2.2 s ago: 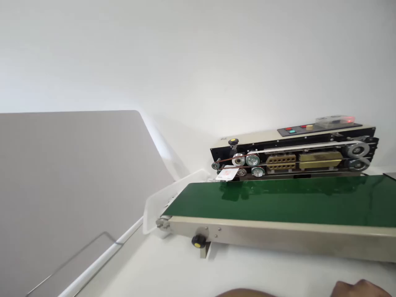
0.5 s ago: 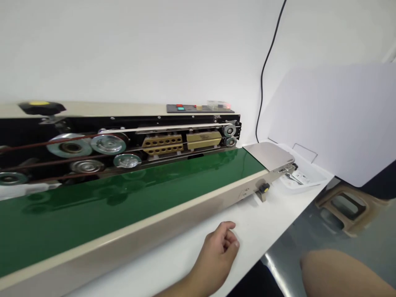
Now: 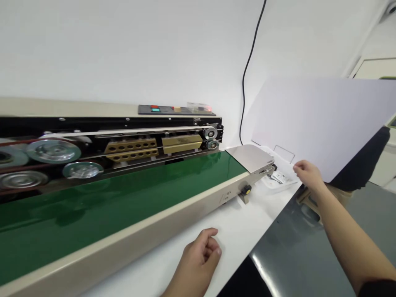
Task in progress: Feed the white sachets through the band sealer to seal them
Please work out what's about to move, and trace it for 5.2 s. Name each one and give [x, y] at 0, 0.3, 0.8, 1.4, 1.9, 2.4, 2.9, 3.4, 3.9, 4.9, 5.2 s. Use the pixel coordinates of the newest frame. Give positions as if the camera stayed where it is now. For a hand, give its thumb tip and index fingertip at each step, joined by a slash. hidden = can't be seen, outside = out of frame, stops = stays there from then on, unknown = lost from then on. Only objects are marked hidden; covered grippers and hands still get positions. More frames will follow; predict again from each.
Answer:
stack of white sachets: [280, 177] hidden hidden hidden hidden hidden hidden hidden hidden [275, 224] [217, 240]
left hand: [219, 247]/[219, 235] [219, 247]/[217, 235] [219, 247]/[218, 235] [219, 245]/[218, 234] [218, 244]/[217, 234] [217, 246]/[217, 236] [218, 245]/[218, 235] [220, 245]/[220, 234] [219, 245]/[219, 235] [230, 265]/[222, 233] [228, 262]/[217, 233]
right hand: [294, 167]/[293, 168] [276, 181]/[277, 173] [272, 178]/[275, 175] [286, 172]/[282, 171] [274, 172]/[269, 166] [271, 170]/[264, 164] [272, 169]/[268, 163] [271, 169]/[271, 163] unknown

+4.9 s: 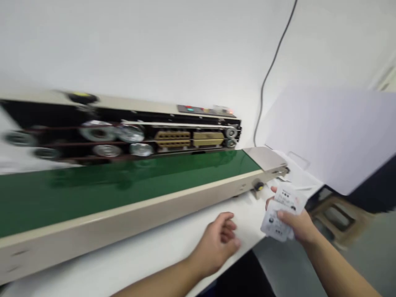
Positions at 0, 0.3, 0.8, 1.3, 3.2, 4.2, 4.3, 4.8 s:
stack of white sachets: [283, 213] [230, 220] [235, 219] [233, 221] hidden [233, 223] stops
white sachet: hidden hidden hidden hidden [237, 140] [222, 143] [220, 143] [195, 147]
left hand: [240, 241]/[233, 218] [239, 237]/[230, 214] [233, 236]/[231, 228] [235, 236]/[233, 227] unknown
right hand: [276, 209]/[271, 186] [223, 225]/[222, 205] [226, 225]/[229, 211] [241, 207]/[240, 208] [250, 141]/[250, 140] [236, 143]/[237, 142] [234, 143]/[236, 142] [240, 153]/[242, 145]

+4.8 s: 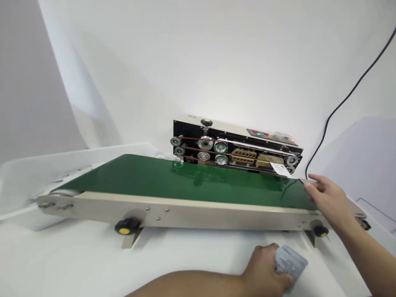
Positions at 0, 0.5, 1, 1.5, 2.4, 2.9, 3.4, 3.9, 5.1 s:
stack of white sachets: [290, 262] [290, 263] [287, 257] [284, 256] [284, 264] [284, 260] [285, 263] [286, 262] hidden
white sachet: hidden hidden [296, 251] [301, 249] [343, 228] [309, 172] [297, 173] [288, 171] [198, 157]
left hand: [291, 285]/[288, 271] [292, 278]/[289, 263] [290, 273]/[287, 260] [288, 269]/[286, 257] [282, 275]/[282, 267] [283, 274]/[282, 266] [284, 276]/[283, 268] [285, 276]/[284, 269] unknown
right hand: [305, 186]/[307, 178] [300, 262]/[296, 257] [307, 248]/[305, 252] [301, 257]/[297, 258] [335, 226]/[331, 225] [314, 177]/[313, 175] [302, 173]/[302, 172] [294, 171]/[293, 172] unknown

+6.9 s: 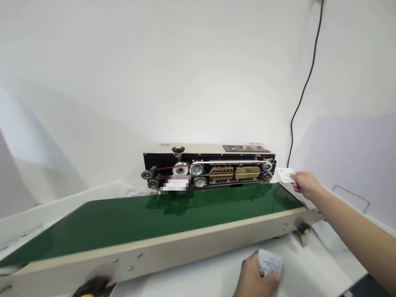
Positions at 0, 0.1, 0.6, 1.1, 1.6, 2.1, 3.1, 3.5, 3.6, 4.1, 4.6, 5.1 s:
stack of white sachets: [270, 264] [271, 263] [272, 265] [273, 264] [273, 263] [274, 264] [289, 261] [287, 259] [287, 259] [300, 234] [285, 282] [277, 279]
white sachet: [286, 175] [282, 175] [273, 176] [266, 177] [206, 183] stops
left hand: [277, 278]/[274, 267] [276, 279]/[275, 268] [276, 279]/[275, 267] [280, 279]/[276, 268] [278, 280]/[276, 269] [276, 275]/[276, 265] [278, 270]/[279, 274] [278, 272]/[275, 281] [280, 273]/[277, 281] [279, 267]/[277, 277] [277, 254]/[276, 277] [282, 260]/[272, 271]
right hand: [290, 175]/[289, 175] [286, 174]/[286, 175] [276, 173]/[278, 174] [271, 176]/[271, 175] [278, 181]/[280, 177] [299, 269]/[299, 261] [291, 269]/[286, 267] [291, 257]/[288, 251] [291, 254]/[287, 246] [305, 233]/[306, 236] [301, 290]/[292, 294] outside

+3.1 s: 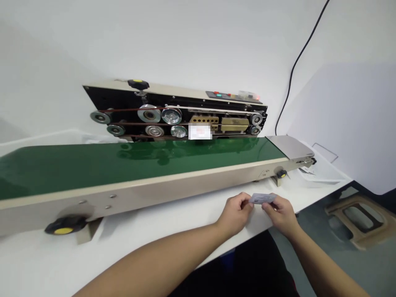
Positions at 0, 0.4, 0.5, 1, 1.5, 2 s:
stack of white sachets: [263, 199] [261, 197] [262, 197] [278, 180] [257, 211] [251, 210]
left hand: [253, 205]/[253, 207] [253, 206]/[249, 211] [254, 206]/[250, 211] [254, 202]/[251, 209] [254, 194]/[251, 209] [257, 198]/[248, 205]
right hand: [263, 203]/[260, 202] [265, 196]/[264, 192] [265, 194]/[263, 189] [283, 178]/[283, 181] [268, 215]/[261, 218] [260, 222]/[253, 223]

